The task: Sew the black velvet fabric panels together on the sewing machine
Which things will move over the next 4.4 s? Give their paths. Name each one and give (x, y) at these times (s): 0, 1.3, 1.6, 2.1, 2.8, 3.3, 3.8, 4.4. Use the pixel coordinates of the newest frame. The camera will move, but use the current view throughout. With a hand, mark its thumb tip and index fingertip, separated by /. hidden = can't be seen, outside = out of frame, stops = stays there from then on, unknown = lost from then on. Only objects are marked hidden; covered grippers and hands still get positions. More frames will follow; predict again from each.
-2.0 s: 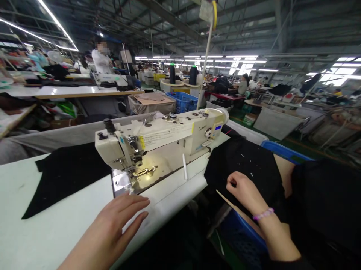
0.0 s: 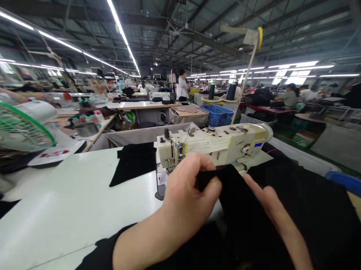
black velvet fabric panel: (240, 214) (161, 228) (164, 213) (159, 223) (158, 229) (158, 232) (155, 232) (157, 228)
left hand: (206, 177)/(211, 181) (120, 268)/(134, 261) (144, 191)/(146, 195) (139, 197)/(143, 198) (126, 202)/(127, 201) (123, 203)/(123, 207) (122, 204)/(109, 206) (122, 211)/(105, 213)
right hand: (237, 230)/(241, 183) (198, 238)/(191, 239) (184, 189)/(184, 190) (184, 189)/(186, 192) (198, 193)/(201, 190) (198, 195)/(202, 192) (194, 196)/(195, 196) (192, 189)/(195, 190)

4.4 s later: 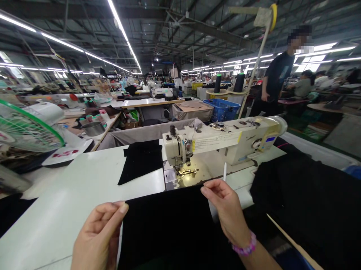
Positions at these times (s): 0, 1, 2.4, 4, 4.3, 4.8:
black velvet fabric panel: (168, 229) (161, 222) (153, 177) (139, 168) stops
black velvet fabric panel: hidden hidden hidden (308, 193) (308, 193) (308, 201)
left hand: (131, 211)/(115, 212) (172, 179)/(170, 178) (175, 193)/(181, 191) (172, 202)/(178, 189) (176, 207)/(185, 192) (178, 213)/(187, 197)
right hand: (202, 187)/(205, 188) (196, 237)/(188, 240) (185, 190)/(181, 191) (291, 196)/(294, 209) (288, 206)/(288, 200) (316, 203)/(308, 204)

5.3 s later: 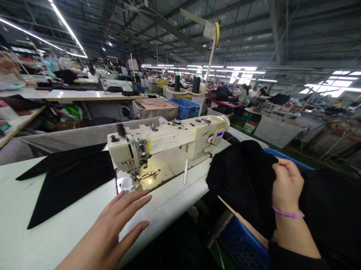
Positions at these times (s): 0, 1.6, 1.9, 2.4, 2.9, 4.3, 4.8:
black velvet fabric panel: (245, 180) (123, 247) (130, 227) (127, 232) (131, 240) (113, 249) (109, 251)
left hand: (144, 227)/(153, 197) outside (96, 213)/(94, 219) (91, 217)/(92, 211) (44, 241)/(53, 239) (37, 254)/outside (24, 254)/outside
right hand: (277, 166)/(272, 164) (169, 240)/(170, 249) (156, 193)/(157, 195) (152, 194)/(153, 191) (163, 193)/(166, 187) (158, 190)/(160, 189) (155, 189)/(161, 189)

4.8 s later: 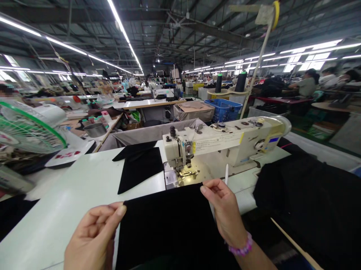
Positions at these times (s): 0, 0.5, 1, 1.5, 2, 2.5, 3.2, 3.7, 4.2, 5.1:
black velvet fabric panel: (166, 229) (149, 240) (161, 228) (160, 215) (154, 190) (153, 173) (154, 168) (134, 171) (128, 177) (130, 173)
black velvet fabric panel: (307, 199) (307, 199) (307, 199) (307, 199) (307, 199) (307, 199) (307, 199) (277, 212) (250, 223) hidden
left hand: (124, 209)/(109, 217) (167, 183)/(165, 182) (172, 180)/(171, 179) (173, 175)/(174, 171) (175, 219)/(188, 208) (172, 187)/(180, 186) (167, 174)/(160, 162) (151, 178)/(150, 169) (223, 268)/(221, 200) (152, 178)/(156, 178)
right hand: (202, 188)/(205, 188) (191, 249)/(189, 252) (200, 237)/(190, 240) (198, 231)/(188, 235) (190, 208)/(182, 209) (183, 184)/(179, 187) unknown

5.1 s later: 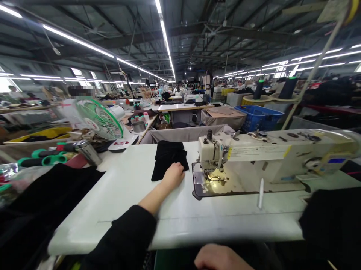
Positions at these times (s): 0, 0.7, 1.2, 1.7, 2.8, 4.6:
black velvet fabric panel: (168, 164) (184, 194) (178, 202) (174, 191) (175, 174) (175, 174)
black velvet fabric panel: hidden (186, 256) (186, 256) (186, 256) outside (214, 228)
left hand: (184, 172)/(187, 172) (199, 176)/(199, 172) (198, 173)/(199, 174) (185, 154)/(185, 157) outside/(208, 255) (182, 235)/(180, 246)

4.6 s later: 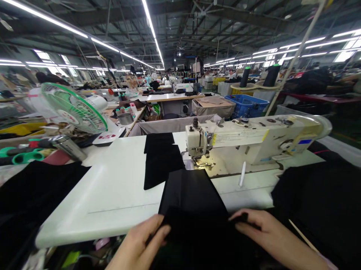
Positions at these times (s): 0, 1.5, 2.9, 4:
black velvet fabric panel: (193, 206) (197, 206) (197, 191) (176, 196)
left hand: (168, 217)/(167, 227) (182, 191)/(187, 190) (167, 173)/(163, 176) (164, 157)/(157, 156)
right hand: (234, 224)/(232, 230) (238, 196)/(240, 191) (235, 176)/(237, 172) (214, 233)/(215, 234)

